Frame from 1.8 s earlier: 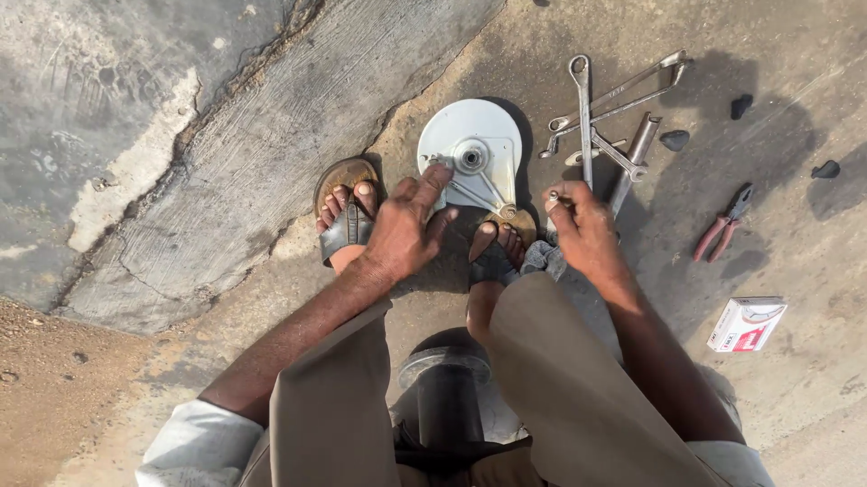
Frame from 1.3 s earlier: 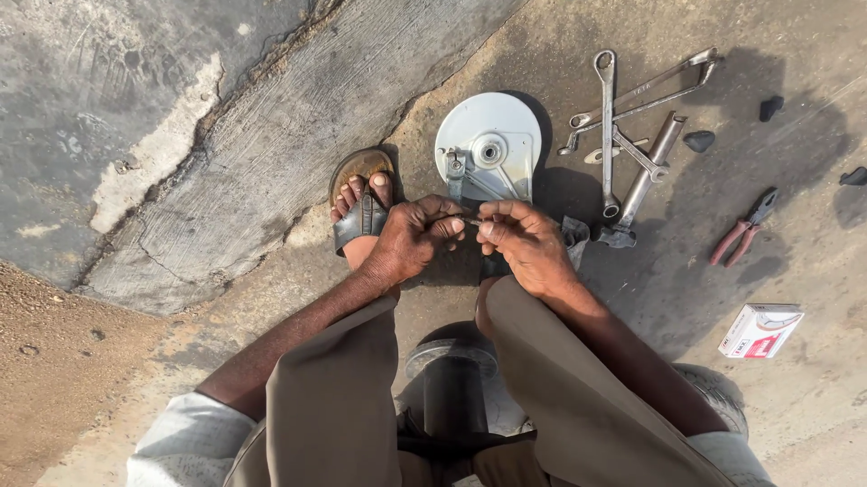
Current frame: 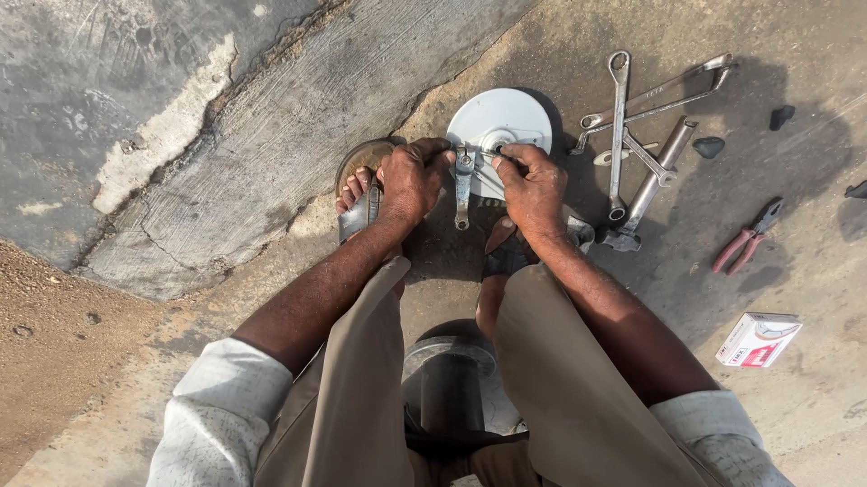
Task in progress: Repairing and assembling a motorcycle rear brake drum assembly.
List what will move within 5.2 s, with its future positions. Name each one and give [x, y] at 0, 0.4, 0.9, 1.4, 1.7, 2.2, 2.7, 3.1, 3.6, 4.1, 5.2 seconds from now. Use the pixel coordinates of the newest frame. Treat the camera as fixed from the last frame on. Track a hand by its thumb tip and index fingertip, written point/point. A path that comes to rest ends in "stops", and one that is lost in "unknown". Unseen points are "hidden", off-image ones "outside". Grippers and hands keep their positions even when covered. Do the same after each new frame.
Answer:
small metal bolt: [486, 154] [484, 151] [478, 151] [475, 151] [475, 150] [476, 152] [467, 157] [442, 165] [445, 183] [449, 158] hidden
left hand: [451, 156]/[447, 146] [456, 160]/[454, 149] [449, 160]/[448, 149] [447, 161]/[446, 155] [450, 162]/[448, 153] [445, 165]/[442, 149] [447, 166]/[446, 161] [433, 180]/[432, 167] [440, 188]/[444, 181] [441, 167]/[448, 160] [442, 163]/[444, 152]
right hand: [497, 161]/[503, 152] [491, 156]/[494, 147] [484, 163]/[483, 149] [481, 160]/[478, 146] [479, 161]/[479, 147] [482, 161]/[481, 148] [470, 176]/[479, 169] [444, 188]/[452, 172] [453, 189]/[453, 174] [524, 159]/[525, 147] [484, 164]/[486, 150]

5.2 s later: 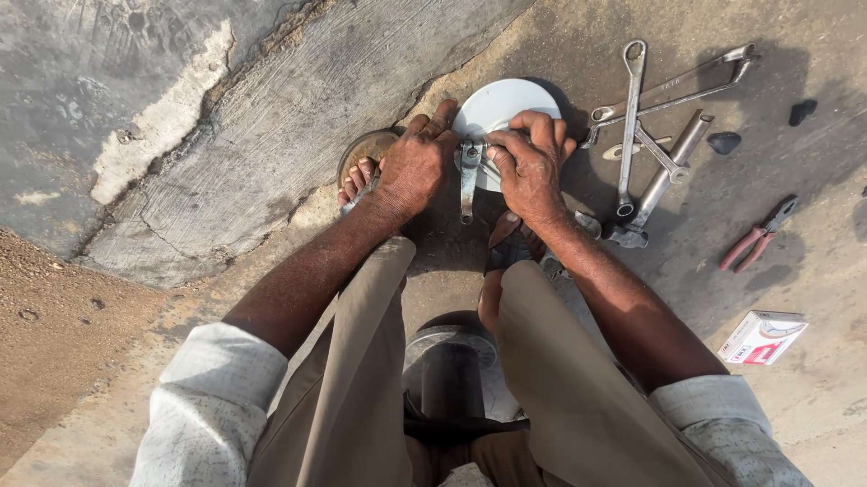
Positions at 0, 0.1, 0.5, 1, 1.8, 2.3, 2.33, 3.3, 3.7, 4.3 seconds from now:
left hand: [445, 155]/[447, 144] [447, 153]/[447, 139] [451, 156]/[452, 143] [450, 159]/[454, 140] [446, 166]/[451, 143] [449, 161]/[452, 140] [449, 161]/[453, 138] [445, 162]/[451, 137] [445, 161]/[452, 139] [451, 152]/[452, 126]

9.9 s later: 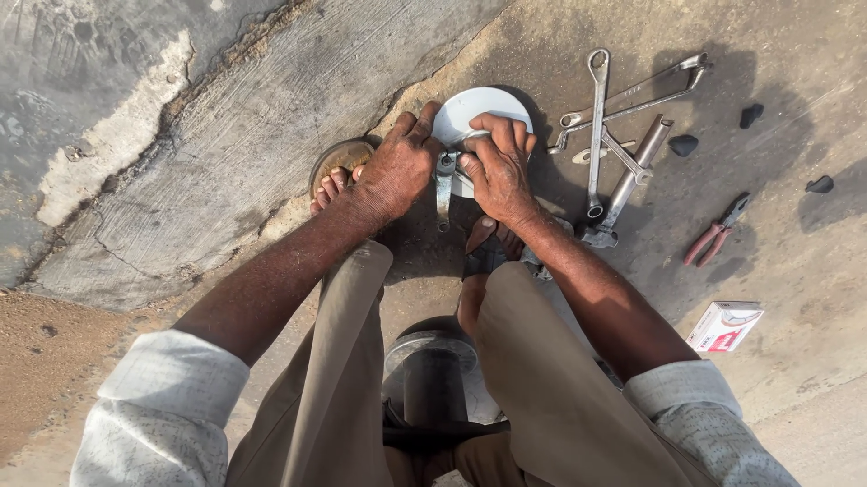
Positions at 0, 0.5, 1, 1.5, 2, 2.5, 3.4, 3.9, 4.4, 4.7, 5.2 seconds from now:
small open-end wrench: [622, 153] [622, 153] [622, 153] [622, 153] [622, 153] [622, 153] [622, 153] [615, 156] [448, 155] [441, 147] [476, 181]
left hand: [416, 167]/[422, 148] [426, 163]/[426, 144] [415, 167]/[413, 146] [420, 156]/[421, 134] [408, 173]/[417, 154] [415, 170]/[415, 146] [444, 176]/[444, 129] [448, 169]/[438, 124] [441, 171]/[416, 139] [437, 168]/[414, 136] [440, 157]/[432, 139]
right hand: [461, 159]/[465, 149] [465, 158]/[460, 147] [457, 162]/[459, 148] [456, 156]/[460, 142] [458, 157]/[460, 148] [456, 163]/[459, 152] [614, 173]/[635, 147] [603, 184]/[596, 181] [460, 177]/[462, 147] [455, 175]/[459, 140] [483, 202]/[487, 187]

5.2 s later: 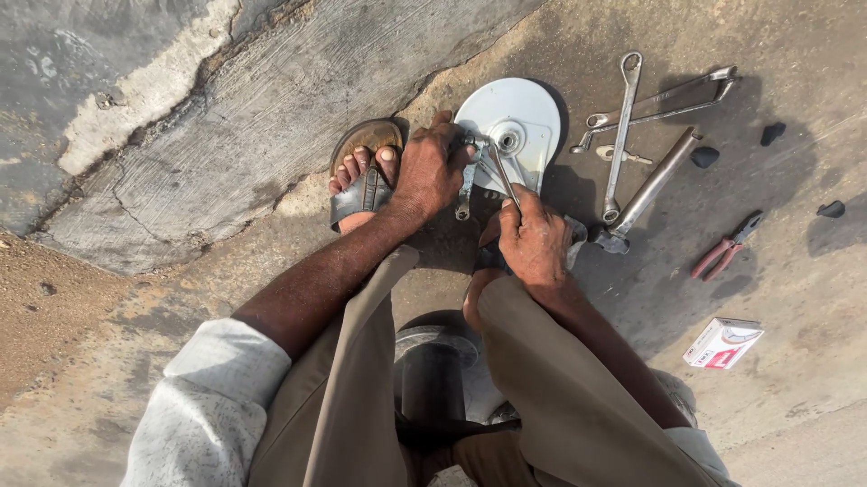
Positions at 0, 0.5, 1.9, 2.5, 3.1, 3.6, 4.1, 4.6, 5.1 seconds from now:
small open-end wrench: [505, 181] [496, 182] [507, 175] [493, 176] [491, 133] [516, 161] [489, 168] [487, 169] hidden
left hand: [469, 154]/[461, 135] [457, 156]/[456, 138] [469, 169]/[460, 129] [471, 169]/[460, 126] [468, 176]/[458, 135] [485, 190]/[462, 128] [483, 186]/[458, 120] [486, 181]/[461, 120] [484, 164]/[456, 120]
right hand: [509, 203]/[515, 188] [489, 210]/[500, 184] [514, 190]/[524, 183] [486, 205]/[502, 194] [507, 70]/[512, 72] [530, 162]/[539, 157] [490, 190]/[501, 183] [495, 181]/[502, 173] [480, 147]/[491, 139]

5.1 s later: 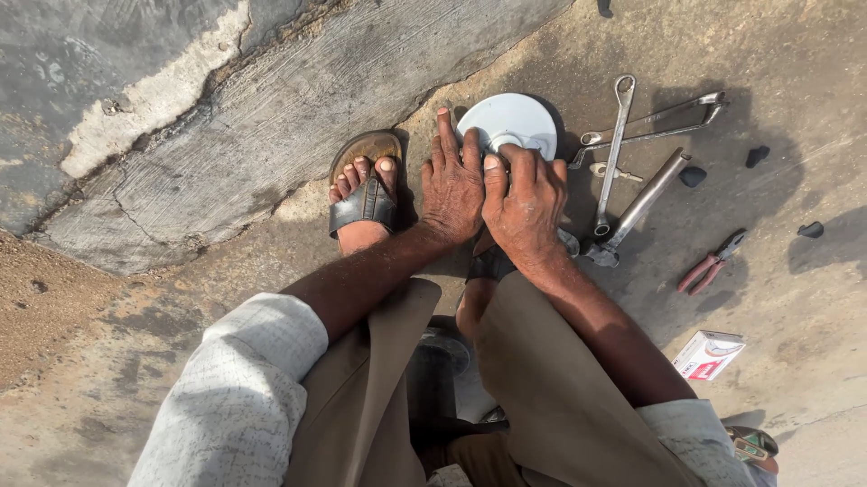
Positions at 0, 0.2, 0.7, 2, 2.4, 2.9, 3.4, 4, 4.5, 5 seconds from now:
small open-end wrench: hidden hidden hidden [510, 177] [503, 174] hidden hidden hidden hidden [495, 138]
right hand: [491, 157]/[502, 149] [494, 141]/[498, 134] [514, 61]/[516, 45] [529, 162]/[540, 171] [520, 161]/[532, 172] [512, 129]/[520, 139] [512, 101]/[516, 119] [516, 80]/[515, 80] [520, 57]/[519, 54] [520, 48]/[524, 46]

